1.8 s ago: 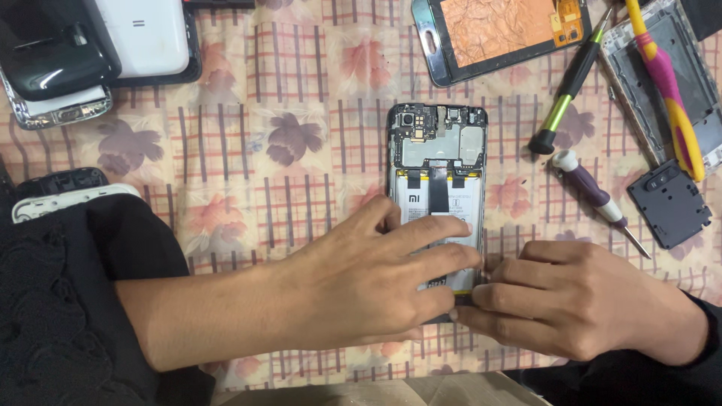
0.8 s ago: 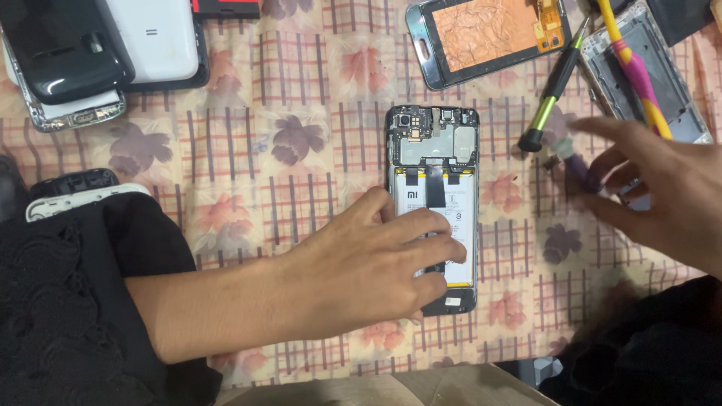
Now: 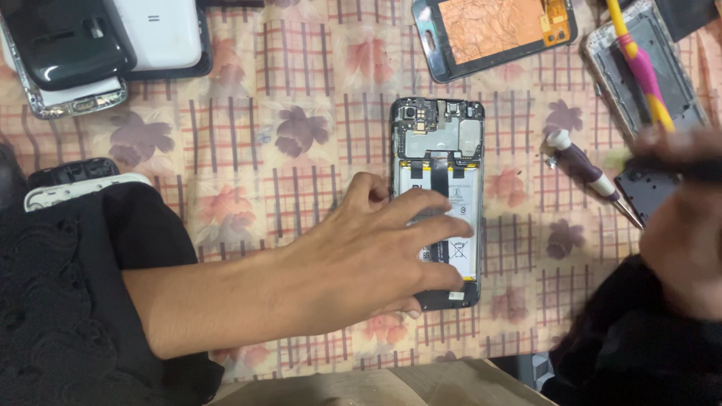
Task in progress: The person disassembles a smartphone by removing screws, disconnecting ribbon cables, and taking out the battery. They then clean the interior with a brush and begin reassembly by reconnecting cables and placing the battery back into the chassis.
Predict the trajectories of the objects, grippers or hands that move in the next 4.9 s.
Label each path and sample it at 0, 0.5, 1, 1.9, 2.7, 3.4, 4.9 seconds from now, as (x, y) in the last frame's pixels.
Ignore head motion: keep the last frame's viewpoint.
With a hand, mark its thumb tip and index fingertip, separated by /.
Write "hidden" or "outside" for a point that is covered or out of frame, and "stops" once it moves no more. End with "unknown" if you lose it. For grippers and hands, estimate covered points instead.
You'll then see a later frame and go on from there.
green and black screwdriver: (677, 168) (531, 348) (521, 350) (487, 358) (499, 353) (523, 335) (601, 334)
left hand: (406, 309)/(458, 287) (411, 317)/(455, 287) (415, 316)/(467, 296) (418, 317)/(459, 298) (370, 234)/(435, 222) (326, 256)/(329, 262) (438, 279)/(438, 268)
right hand: (632, 175)/(632, 156) (533, 349)/(508, 325) (530, 345)/(500, 323) (577, 378)/(488, 338) (508, 370)/(470, 334) (616, 368)/(500, 319) (564, 333)/(595, 313)

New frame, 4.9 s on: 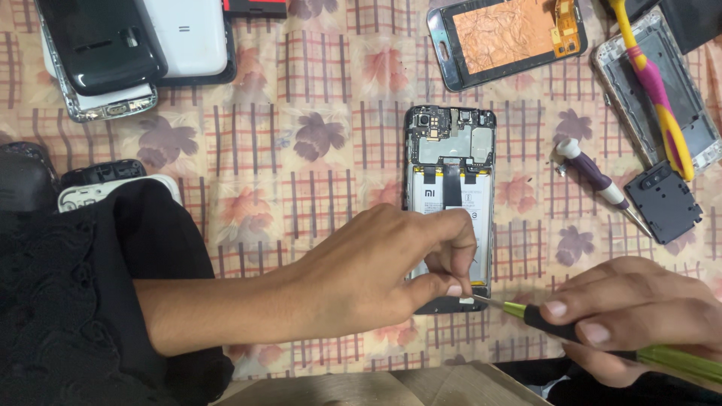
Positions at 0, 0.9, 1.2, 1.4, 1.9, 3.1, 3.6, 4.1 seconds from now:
green and black screwdriver: (609, 342) (600, 357) (600, 354) (598, 352) (567, 369) (522, 372) (512, 375) (523, 369)
left hand: (449, 284)/(449, 274) (452, 282)/(454, 268) (449, 279)/(456, 264) (451, 285)/(462, 267) (460, 260)/(467, 245) (333, 266)/(344, 261) (352, 271)/(357, 272) (408, 299)/(432, 275)
right hand: (572, 340)/(603, 321) (578, 362)/(595, 333) (574, 355)/(595, 323) (588, 362)/(596, 329) (572, 370)/(554, 345) (537, 380)/(507, 348) (515, 377)/(485, 352) (528, 383)/(503, 359)

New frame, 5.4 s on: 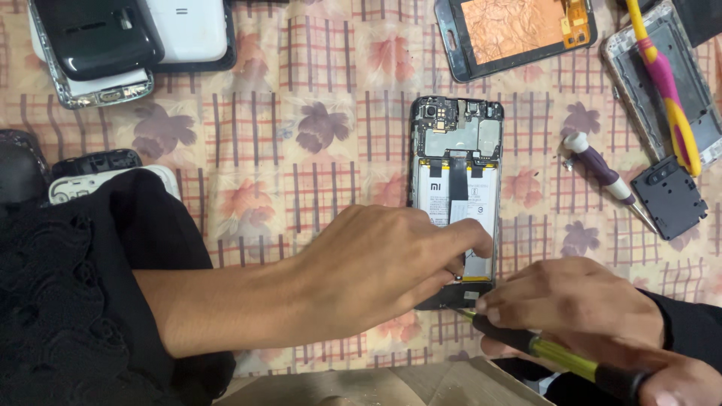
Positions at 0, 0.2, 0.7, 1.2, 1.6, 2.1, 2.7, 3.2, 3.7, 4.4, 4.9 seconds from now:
green and black screwdriver: (544, 348) (530, 376) (518, 375) (533, 360) (536, 362) (609, 356) (604, 364) (592, 359) (564, 361) (544, 356) (537, 364)
left hand: (446, 271)/(474, 248) (446, 268)/(468, 248) (445, 267)/(465, 247) (446, 263)/(468, 249) (453, 275)/(473, 255) (461, 293)/(483, 265) (462, 299)/(487, 273) (456, 295)/(493, 245) (443, 272)/(478, 227) (451, 271)/(481, 227) (448, 268)/(477, 228)
right hand: (606, 367)/(538, 332) (566, 374)/(523, 362) (523, 385)/(487, 349) (494, 366)/(483, 328) (514, 379)/(518, 333) (571, 362)/(625, 333) (577, 378)/(617, 351) (573, 367)/(601, 351) (529, 346)/(540, 336) (528, 363)/(511, 329) (522, 374)/(495, 348)

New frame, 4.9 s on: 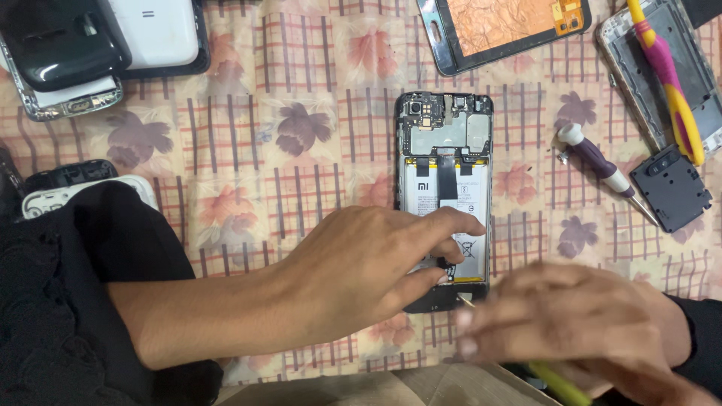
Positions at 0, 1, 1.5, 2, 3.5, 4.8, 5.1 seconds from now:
green and black screwdriver: (532, 363) (539, 352) (613, 355) (591, 346) (611, 320) (564, 220) (561, 220)
left hand: (439, 267)/(468, 225) (438, 262)/(466, 219) (430, 304)/(438, 272) (384, 310)/(405, 289) (395, 192)/(453, 146) (410, 204)/(439, 128) (411, 206)/(438, 128)
right hand: (518, 373)/(491, 347) (606, 388)/(504, 349) (557, 349)/(597, 325) (535, 342)/(570, 310) (554, 318)/(552, 278) (523, 220)/(509, 209) (531, 216)/(515, 210)

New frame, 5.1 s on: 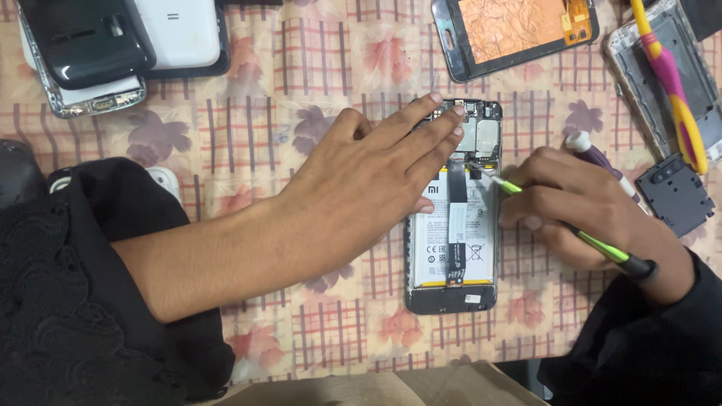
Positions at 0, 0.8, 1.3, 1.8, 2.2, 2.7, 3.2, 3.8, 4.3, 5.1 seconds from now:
green and black screwdriver: (566, 224) (577, 176) (547, 162) (584, 205) (645, 270) (556, 260) (567, 331) (550, 358) (545, 356) (550, 350)
phone motherboard: (468, 132) (468, 132) (470, 136) (481, 165) (440, 99) (388, 39) stops
left hand: (421, 209)/(448, 134) (425, 202)/(454, 123) (426, 209)/(449, 112) (441, 192)/(460, 152) (403, 85)/(406, 79) (387, 66)/(360, 5) (405, 121)/(403, 25) (419, 131)/(426, 41) (439, 278)/(478, 186) (437, 281)/(472, 187)
right hand: (537, 220)/(521, 214) (520, 161)/(529, 150) (490, 168)/(516, 122) (517, 183)/(553, 166) (584, 299)/(553, 246) (514, 304)/(506, 262) (524, 337)/(529, 304) (570, 377)/(556, 352) (571, 368)/(576, 354) (552, 376)/(599, 372)

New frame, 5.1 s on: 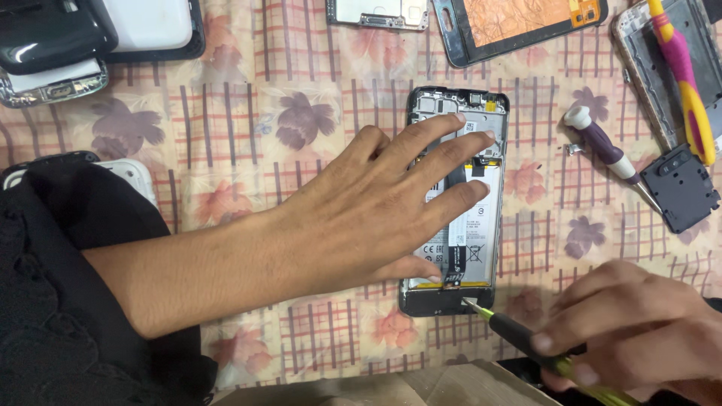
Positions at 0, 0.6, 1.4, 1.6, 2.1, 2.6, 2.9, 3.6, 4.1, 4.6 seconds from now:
green and black screwdriver: (547, 356) (547, 358) (539, 362) (551, 361) (555, 362) (532, 360) stops
left hand: (428, 282)/(467, 182) (429, 282)/(468, 183) (428, 283)/(469, 202) (443, 301)/(471, 247) (453, 312)/(442, 299) (389, 184)/(403, 144) (385, 199)/(394, 153) (415, 202)/(410, 166) (425, 190)/(420, 161) (429, 201)/(422, 166)
right hand: (548, 384)/(599, 382) (553, 391)/(583, 373) (569, 384)/(552, 362) (581, 379)/(583, 368) (571, 384)/(601, 371) (548, 366)/(540, 348) (536, 367)/(538, 347) (534, 389)/(551, 369) (563, 385)/(582, 366) (553, 376)/(578, 357)

